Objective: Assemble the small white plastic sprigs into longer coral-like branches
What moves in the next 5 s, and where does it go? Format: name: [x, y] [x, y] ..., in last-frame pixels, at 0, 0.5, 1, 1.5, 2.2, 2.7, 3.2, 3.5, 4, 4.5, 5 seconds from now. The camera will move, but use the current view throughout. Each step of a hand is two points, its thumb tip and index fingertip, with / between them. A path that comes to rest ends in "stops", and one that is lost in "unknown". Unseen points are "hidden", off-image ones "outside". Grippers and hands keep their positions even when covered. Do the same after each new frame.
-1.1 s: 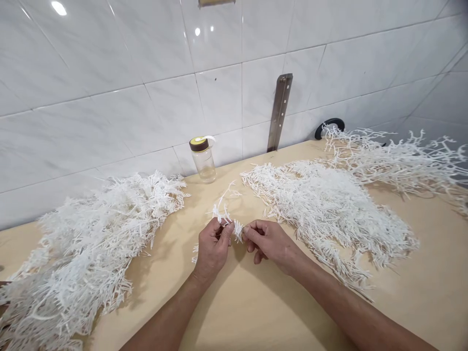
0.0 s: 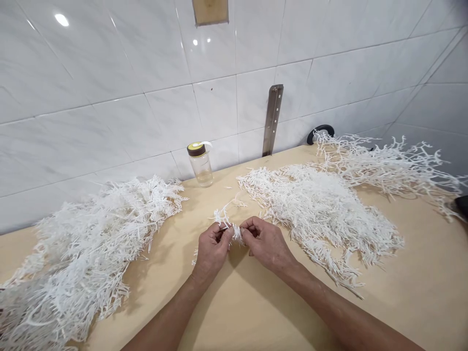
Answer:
left hand: [235, 228]/[234, 233] [232, 231]/[232, 236] [232, 224]/[229, 234] [232, 226]/[230, 234] [231, 227]/[226, 237] [227, 222]/[223, 233] [236, 230]/[235, 236] [237, 231]/[235, 236] [233, 227]/[229, 236] [236, 229]/[232, 237] [242, 233]/[238, 238]
right hand: [245, 232]/[241, 234] [242, 235]/[239, 234] [278, 208]/[274, 208] [242, 228]/[240, 229] [239, 237]/[238, 246] [239, 250]/[239, 253] [242, 231]/[242, 235] [242, 235]/[244, 240] [238, 247]/[239, 255] [300, 200]/[296, 196] [244, 230]/[242, 236]

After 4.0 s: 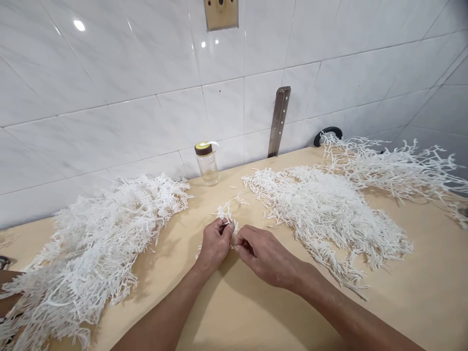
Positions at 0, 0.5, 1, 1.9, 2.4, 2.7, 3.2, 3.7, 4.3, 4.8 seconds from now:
white plastic coral-like branch: [230, 221] [233, 224] [240, 225] [235, 227] [236, 226] [235, 226] [233, 224] [232, 223] [237, 228] [238, 228]
left hand: [238, 223]/[234, 232] [241, 226]/[237, 233] [247, 229]/[243, 235] [241, 225]/[236, 238] [240, 226]/[239, 234] [245, 231]/[241, 235] [241, 233]/[236, 240] [242, 230]/[236, 238] [247, 237]/[242, 243] [248, 239]/[244, 244]
right hand: [242, 242]/[243, 250] [305, 199]/[301, 196] [249, 227]/[247, 232] [246, 231]/[248, 237] [244, 226]/[252, 237] [243, 226]/[249, 237] [241, 231]/[251, 239] [262, 221]/[264, 222] [246, 231]/[246, 233] [250, 235]/[246, 242]

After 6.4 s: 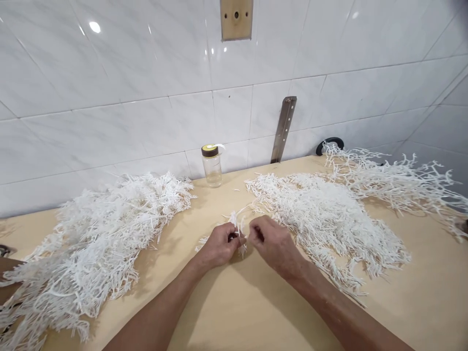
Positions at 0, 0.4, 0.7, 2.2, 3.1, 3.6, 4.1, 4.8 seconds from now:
left hand: [247, 239]/[241, 243] [239, 220]/[241, 231] [233, 214]/[238, 223] [243, 224]/[237, 237] [250, 230]/[240, 241] [247, 225]/[239, 236] [251, 231]/[247, 236] [243, 228]/[239, 235]
right hand: [258, 227]/[254, 232] [314, 197]/[312, 195] [273, 208]/[272, 208] [248, 233]/[245, 232] [251, 230]/[249, 232] [252, 224]/[250, 232] [251, 227]/[250, 230] [258, 224]/[259, 226]

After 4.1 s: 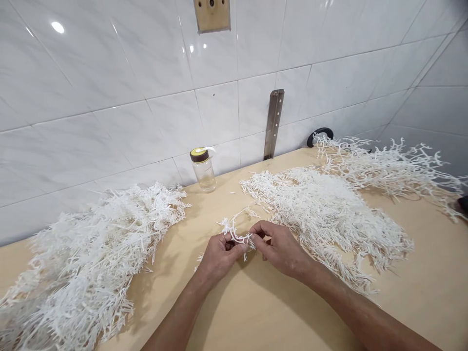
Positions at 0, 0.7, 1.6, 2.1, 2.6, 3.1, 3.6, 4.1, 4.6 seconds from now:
left hand: [254, 245]/[250, 248] [245, 239]/[241, 247] [245, 236]/[244, 242] [248, 238]/[248, 242] [247, 244]/[246, 248] [242, 234]/[240, 243] [246, 237]/[244, 249] [242, 235]/[238, 248] [244, 238]/[242, 248]
right hand: [253, 237]/[252, 240] [259, 231]/[261, 233] [247, 238]/[246, 242] [248, 237]/[248, 242] [251, 244]/[247, 246] [255, 231]/[258, 234] [247, 242]/[248, 247] [247, 238]/[249, 245] [273, 222]/[271, 226]

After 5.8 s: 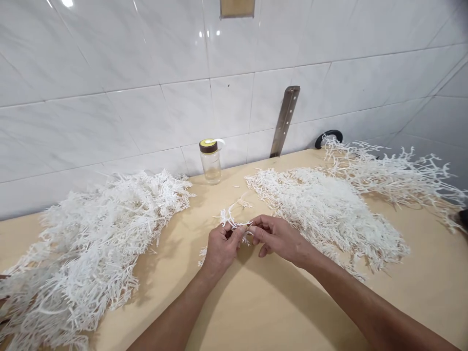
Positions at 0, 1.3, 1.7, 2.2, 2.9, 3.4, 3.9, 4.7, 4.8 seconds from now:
white plastic coral-like branch: [235, 223] [233, 223] [233, 222] [233, 221] [234, 220] [235, 224] [233, 223] [226, 218] [226, 218]
left hand: [247, 226]/[242, 240] [243, 225]/[239, 237] [240, 227]/[240, 235] [240, 226]/[241, 234] [244, 224]/[243, 232] [248, 229]/[249, 230] [243, 226]/[245, 235] [240, 218]/[238, 230] [241, 219]/[238, 231]

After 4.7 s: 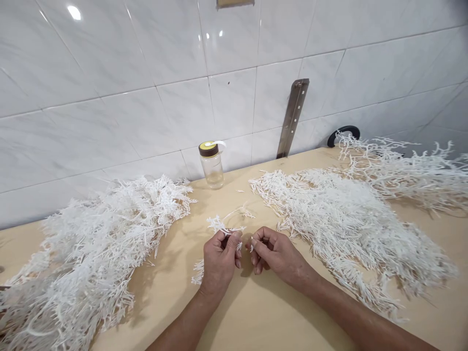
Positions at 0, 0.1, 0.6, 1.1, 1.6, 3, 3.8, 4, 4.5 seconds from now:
white plastic coral-like branch: [227, 230] [227, 230] [231, 232] [230, 232] [227, 229] [236, 238] [239, 238] [239, 238] [239, 231]
left hand: [242, 231]/[240, 244] [243, 231]/[239, 245] [244, 234]/[242, 245] [244, 236]/[244, 245] [241, 236]/[241, 246] [250, 253]/[249, 266] [249, 250]/[249, 262] [246, 248]/[247, 254] [248, 252]/[250, 236]
right hand: [250, 239]/[254, 247] [249, 242]/[255, 250] [251, 238]/[247, 242] [247, 248]/[246, 250] [245, 255]/[249, 264] [240, 190]/[241, 189] [283, 209]/[280, 213] [255, 250]/[252, 250] [257, 239]/[256, 242]

